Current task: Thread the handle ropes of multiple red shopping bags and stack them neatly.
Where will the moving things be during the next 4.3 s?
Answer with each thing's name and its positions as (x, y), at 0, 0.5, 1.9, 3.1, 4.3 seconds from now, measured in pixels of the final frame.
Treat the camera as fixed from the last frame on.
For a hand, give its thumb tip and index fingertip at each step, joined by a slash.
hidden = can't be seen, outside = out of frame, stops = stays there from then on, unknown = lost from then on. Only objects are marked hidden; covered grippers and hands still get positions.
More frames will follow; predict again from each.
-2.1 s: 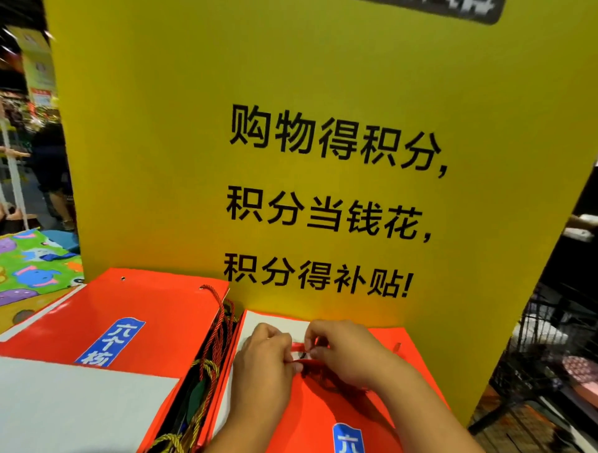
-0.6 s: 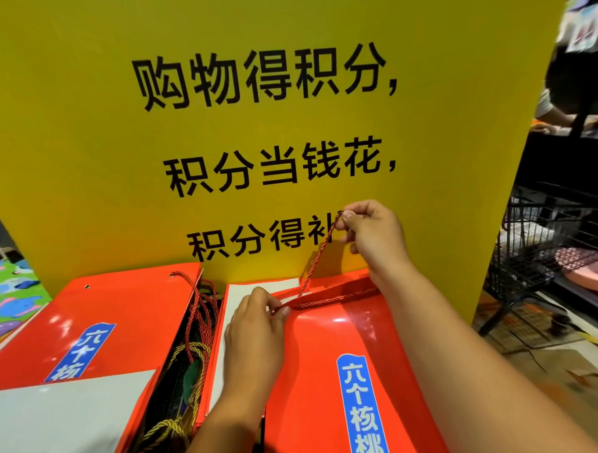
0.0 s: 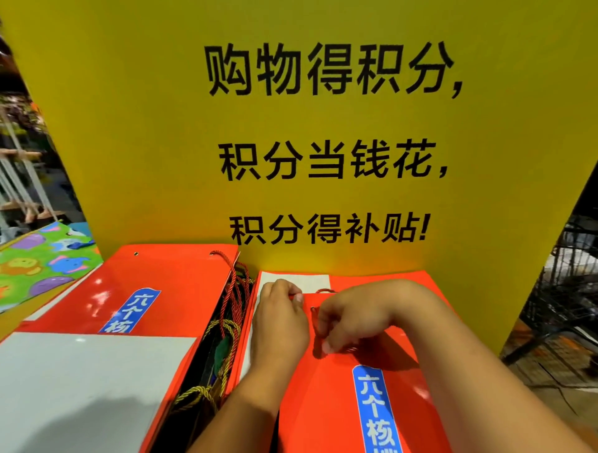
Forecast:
red paper shopping bag with rope handles: (369, 402) (364, 410) (494, 403) (384, 371) (356, 381)
left hand: (296, 293)/(300, 294) (287, 292)/(292, 292) (395, 321)/(393, 262) (321, 385)/(310, 323) (251, 370)/(244, 323)
right hand: (322, 352)/(328, 341) (369, 326)/(396, 337) (525, 182)/(513, 201) (402, 392)/(386, 323) (421, 333)/(420, 311)

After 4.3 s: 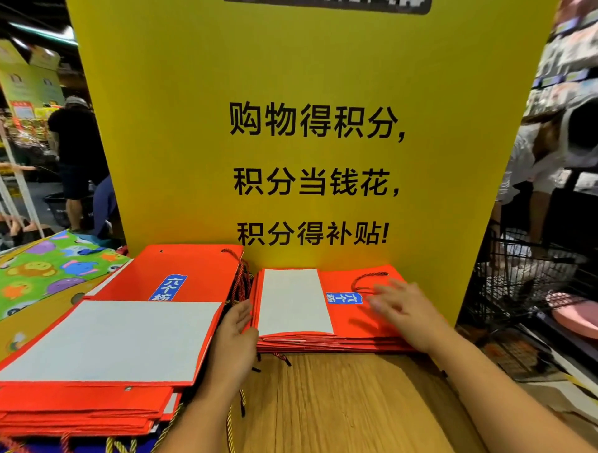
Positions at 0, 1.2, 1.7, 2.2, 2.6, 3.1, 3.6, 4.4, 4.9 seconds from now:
red paper shopping bag with rope handles: (159, 301) (159, 301) (159, 301) (167, 307) (216, 262) (353, 317) (337, 350) (380, 281) (332, 343)
left hand: (257, 331)/(251, 299) (287, 274)/(287, 279) (144, 301)/(135, 298) (145, 323)/(138, 307) (184, 280)/(160, 253) (314, 289)/(287, 264) (298, 311)/(267, 290) (302, 180)/(290, 165) (298, 271)/(275, 244)
right hand: (376, 300)/(379, 291) (370, 287)/(376, 284) (216, 295)/(236, 296) (223, 304)/(230, 311) (279, 261)/(278, 259) (409, 285)/(407, 284) (374, 320)/(378, 321) (448, 229)/(450, 226) (386, 303)/(387, 312)

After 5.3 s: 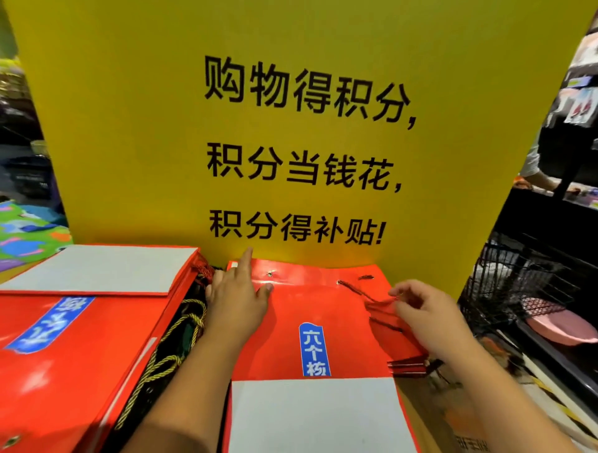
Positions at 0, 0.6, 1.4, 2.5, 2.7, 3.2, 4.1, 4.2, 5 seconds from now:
left hand: (269, 279)/(244, 246) (267, 282)/(252, 257) (269, 283)/(256, 258) (257, 277)/(260, 263) (257, 277)/(261, 264) (257, 280)/(261, 266) (267, 298)/(257, 295) stops
right hand: (394, 303)/(388, 301) (385, 278)/(386, 287) (395, 179)/(371, 172) (282, 288)/(281, 285) (280, 285)/(280, 285) (276, 288)/(271, 291) (282, 283)/(281, 278) (281, 287)/(272, 283) (301, 267)/(290, 258)

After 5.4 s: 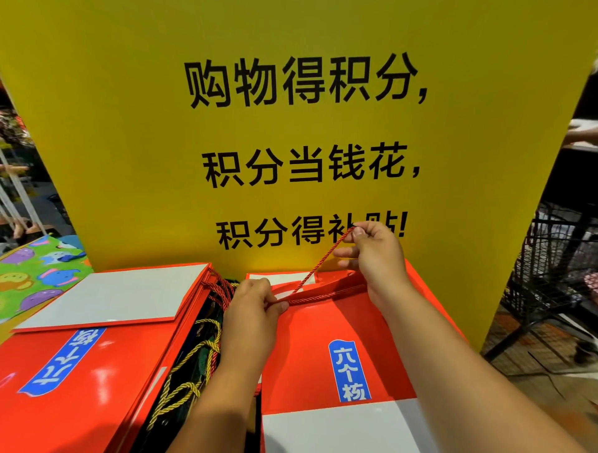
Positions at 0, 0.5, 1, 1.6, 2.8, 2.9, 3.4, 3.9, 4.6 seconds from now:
red paper shopping bag with rope handles: (344, 392) (344, 394) (342, 402) (346, 403) (411, 301) (407, 314) (328, 385) (327, 392) (329, 399)
left hand: (283, 302)/(272, 307) (272, 292)/(269, 284) (260, 292)/(263, 286) (260, 290)/(265, 286) (362, 165)/(370, 173) (309, 148)/(373, 169) (268, 320)/(252, 281) (356, 303)/(350, 304) (342, 302)/(352, 280)
right hand: (360, 229)/(351, 226) (316, 261)/(316, 271) (301, 291)/(315, 297) (333, 266)/(364, 274) (408, 167)/(375, 162) (350, 205)/(324, 195) (362, 326)/(359, 313) (369, 312)/(371, 310) (365, 310)/(363, 306)

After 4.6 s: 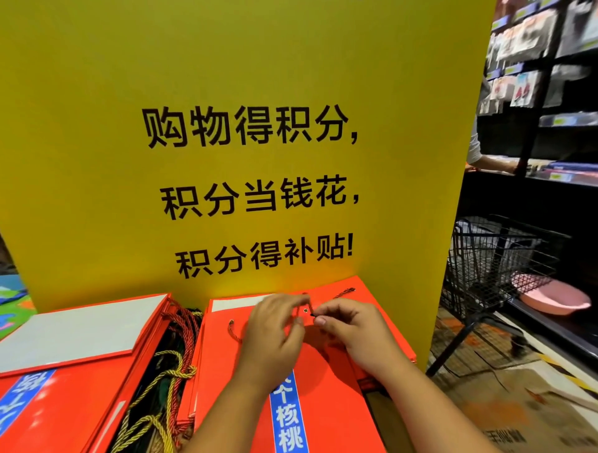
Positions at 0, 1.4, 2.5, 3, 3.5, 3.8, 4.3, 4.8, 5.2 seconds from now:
red paper shopping bag with rope handles: (290, 411) (286, 407) (282, 385) (282, 394) (283, 395) (286, 394) (281, 391) (288, 384) (291, 377)
left hand: (298, 318)/(307, 297) (301, 319)/(301, 316) (303, 336)/(296, 322) (308, 328)/(293, 320) (307, 321)/(293, 307) (303, 310)/(292, 288) (300, 312)/(295, 306) (242, 276)/(247, 291) (223, 274)/(220, 287)
right hand: (319, 324)/(316, 320) (307, 337)/(308, 301) (305, 312)/(326, 310) (303, 318)/(306, 319) (349, 233)/(345, 238) (369, 233)/(357, 235) (322, 282)/(320, 271) (306, 320)/(300, 295) (308, 314)/(304, 296)

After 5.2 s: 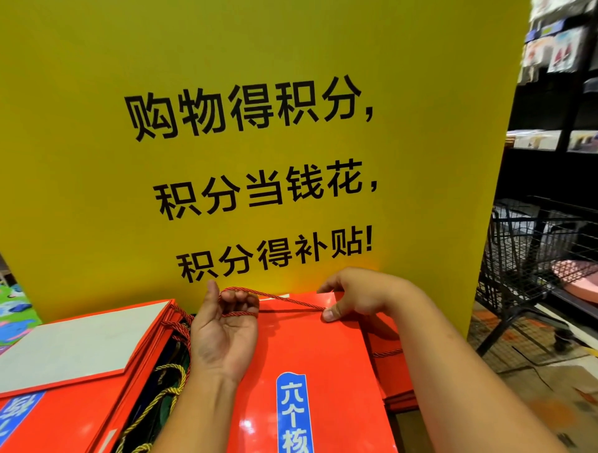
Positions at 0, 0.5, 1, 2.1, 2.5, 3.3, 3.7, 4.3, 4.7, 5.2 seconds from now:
red paper shopping bag with rope handles: (299, 411) (307, 387) (339, 276) (312, 361) (309, 353) (295, 389) stops
red paper shopping bag with rope handles: (42, 402) (42, 402) (42, 402) (42, 402) (42, 402) (42, 402) (42, 402) (153, 364) (300, 348) (318, 362)
left hand: (220, 281)/(219, 295) (258, 240)/(279, 281) (269, 304)/(236, 277) (282, 331)/(258, 305) (283, 333)/(258, 304) (212, 331)/(202, 320) (4, 438)/(13, 403) outside outside outside
right hand: (323, 320)/(318, 298) (338, 266)/(345, 271) (458, 256)/(453, 259) (341, 326)/(346, 293) (339, 330)/(345, 293) (309, 288)/(307, 275) (101, 384)/(160, 383) (192, 348)/(209, 343) (350, 343)/(361, 334) outside/(371, 443)

